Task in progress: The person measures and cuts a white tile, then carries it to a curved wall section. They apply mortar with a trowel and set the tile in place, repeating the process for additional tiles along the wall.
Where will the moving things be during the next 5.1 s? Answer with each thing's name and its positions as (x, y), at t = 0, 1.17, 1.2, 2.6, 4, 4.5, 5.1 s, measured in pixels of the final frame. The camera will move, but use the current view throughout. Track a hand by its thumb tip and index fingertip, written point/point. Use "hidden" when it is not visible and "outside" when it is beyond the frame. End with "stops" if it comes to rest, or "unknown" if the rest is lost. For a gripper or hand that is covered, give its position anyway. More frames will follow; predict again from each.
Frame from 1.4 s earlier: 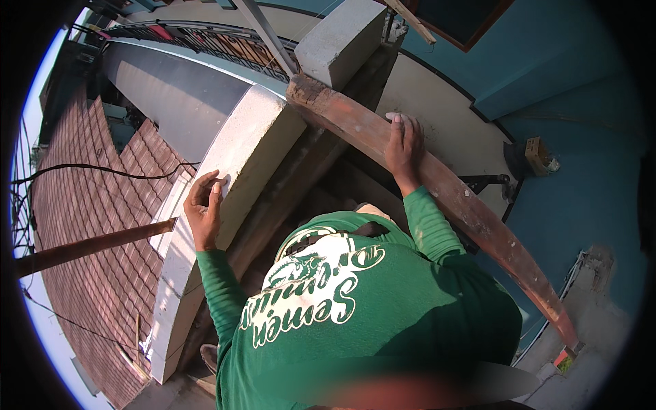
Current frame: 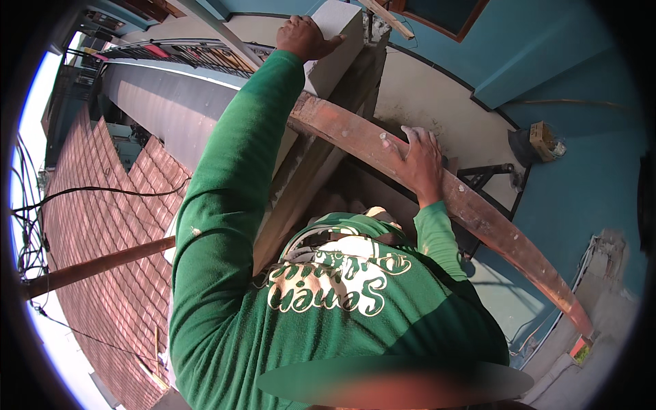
white rectangular block: (334, 45) (352, 46) (348, 45) (312, 312) (323, 329) stops
square-bladed trowel: hidden hidden hidden (255, 324) (269, 311) (264, 299) (250, 347)
left hand: (345, 40)/(301, 21) (344, 53)/(314, 6) (346, 52)/(316, 5) (321, 307)/(296, 322) (317, 320)/(313, 340) stops
right hand: (388, 143)/(408, 128) (395, 141)/(409, 136) (396, 141)/(409, 137) (409, 107)/(412, 96) (279, 296)/(278, 287) (280, 280)/(276, 276) (257, 316)/(264, 311)

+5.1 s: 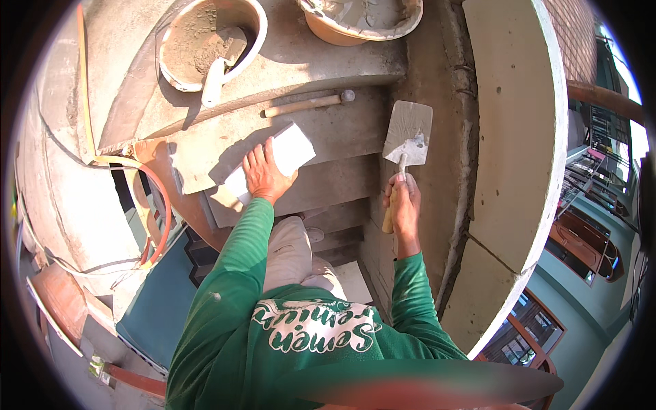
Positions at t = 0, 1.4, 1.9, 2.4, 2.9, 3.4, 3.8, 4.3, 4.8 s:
white rectangular block: (273, 162) (273, 162) (272, 162) (274, 148) (282, 145) hidden hidden hidden hidden
square-bladed trowel: (405, 152) (365, 9) (403, 42) (479, 314) (428, 405) (418, 376) (422, 376) (423, 370) (412, 369)
left hand: (292, 170)/(269, 137) (294, 170)/(270, 138) (292, 169)/(269, 137) (287, 156)/(261, 126) (302, 144)/(293, 104) (343, 171)/(353, 141) (325, 164)/(326, 132) (338, 179)/(347, 154) (328, 180)/(332, 151)
right hand: (400, 174)/(391, 183) (382, 4)/(388, 21) (417, 56)/(413, 72) (437, 293)/(424, 306) (409, 405)/(400, 401) (404, 363)/(397, 362) (406, 360)/(401, 360) (409, 357)/(401, 355) (404, 361)/(395, 361)

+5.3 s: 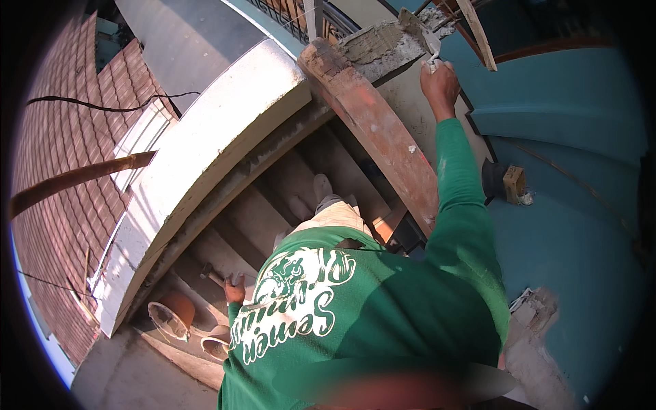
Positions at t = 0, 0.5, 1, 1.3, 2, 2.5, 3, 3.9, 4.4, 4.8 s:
square-bladed trowel: (428, 43) (432, 41) (403, 57) (402, 60) (424, 78) (445, 77) (414, 35) (372, 43) (375, 59) (401, 45)
left hand: (242, 273)/(233, 274) (246, 274)/(236, 273) (245, 275)/(234, 272) (252, 278)/(242, 277) (250, 278)/(240, 276) (251, 276)/(241, 275) (248, 281)/(237, 281) (254, 285)/(244, 285) (256, 285)/(245, 286) (259, 289)/(252, 289)
right hand: (423, 62)/(434, 64) (426, 62)/(439, 62) (409, 60)/(417, 76) (408, 62)/(418, 77) (433, 78)/(444, 90) (448, 75)/(457, 89) (422, 37)/(425, 45) (384, 63)/(395, 58) (384, 61)/(399, 76) (407, 45)/(411, 62)

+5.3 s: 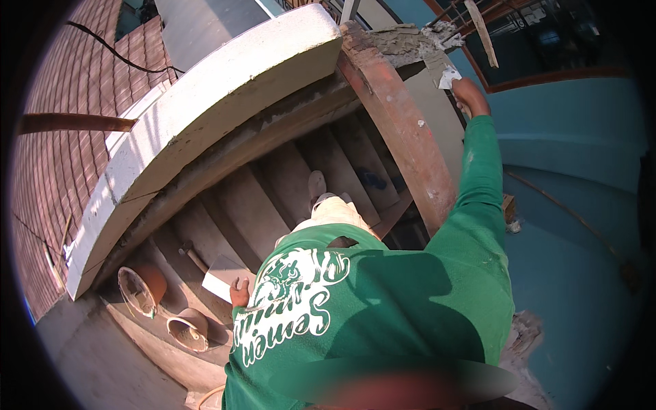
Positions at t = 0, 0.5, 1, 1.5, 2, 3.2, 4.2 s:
square-bladed trowel: (447, 76) (385, 121) (233, 241) (179, 254) (139, 290) (149, 303) (149, 303)
pale pink mortar bucket: (189, 330) (189, 330) (189, 330) (189, 330) (189, 330) (196, 337) (241, 331)
rounded trowel with pale handle: hidden (191, 334) (191, 334) (191, 334) (191, 334) (188, 332) (224, 327)
left hand: (247, 278)/(238, 276) (266, 279)/(258, 279) (308, 302)/(305, 307) (307, 289)/(308, 293) (311, 311)/(319, 303) (221, 337)/(221, 334) (269, 330)/(263, 332)
right hand: (451, 80)/(454, 93) (410, 129)/(408, 138) (261, 223)/(267, 221) (198, 238)/(203, 235) (141, 281)/(144, 279) (195, 320)/(199, 317) (229, 309)/(224, 299)

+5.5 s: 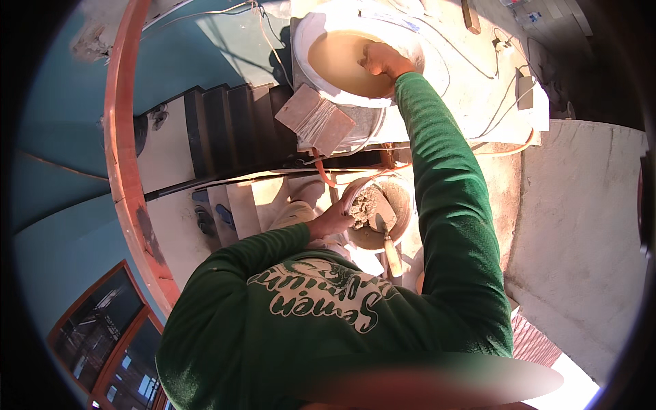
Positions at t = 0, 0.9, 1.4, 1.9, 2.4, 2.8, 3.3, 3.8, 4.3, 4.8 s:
pale pink mortar bucket: (377, 211) (389, 204) (400, 214) (386, 215) (401, 212) (401, 217) (418, 230) (415, 264) (420, 316) (407, 319)
rounded trowel with pale handle: (384, 224) (401, 200) (419, 215) (369, 237) (390, 237) (387, 233) (392, 233) (410, 270) (391, 311) (378, 309)
left hand: (349, 220)/(361, 182) (358, 215)/(359, 186) (368, 214)/(379, 179) (348, 221)/(355, 197) (365, 210)/(374, 183) (365, 212)/(372, 190) (379, 213)/(405, 192) (384, 237)/(403, 226) (397, 284)/(428, 278) (387, 291)/(399, 283)
right hand: (363, 63)/(365, 57) (408, 216)/(414, 204) (422, 246)/(423, 238) (369, 259)/(371, 255) (385, 260)/(384, 259) (390, 257)/(392, 253) (376, 261)/(379, 259) (390, 286)/(394, 286) (385, 321)/(375, 323) (380, 322)/(376, 324)

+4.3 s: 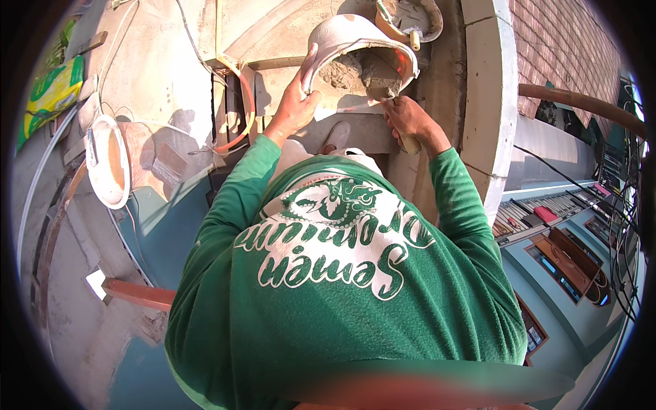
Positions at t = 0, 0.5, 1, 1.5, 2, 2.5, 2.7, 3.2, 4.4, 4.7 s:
pale pink mortar bucket: (359, 66) (376, 77) (394, 96) (393, 114) (422, 138) (428, 160) (421, 168) (410, 182) (409, 143) (395, 128)
rounded trowel with pale handle: (385, 89) (372, 109) (396, 110) (399, 129) (422, 180) (396, 158) (389, 166) (382, 205) (396, 314) (414, 314)
left hand: (315, 90)/(313, 48) (334, 98)/(334, 78) (346, 101)/(356, 75) (351, 106)/(377, 73) (380, 119)/(417, 94) (390, 143)/(427, 124) (384, 151)/(417, 129) (384, 165)/(391, 161) (392, 129)/(391, 131) (378, 115)/(374, 118)
right hand: (384, 105)/(388, 117) (384, 112)/(375, 122) (390, 149)/(394, 144) (379, 159)/(385, 159) (409, 191)/(406, 204) (393, 173)/(383, 179) (389, 176)/(375, 184) (377, 214)/(365, 222) (395, 314)/(390, 311) (414, 314)/(413, 312)

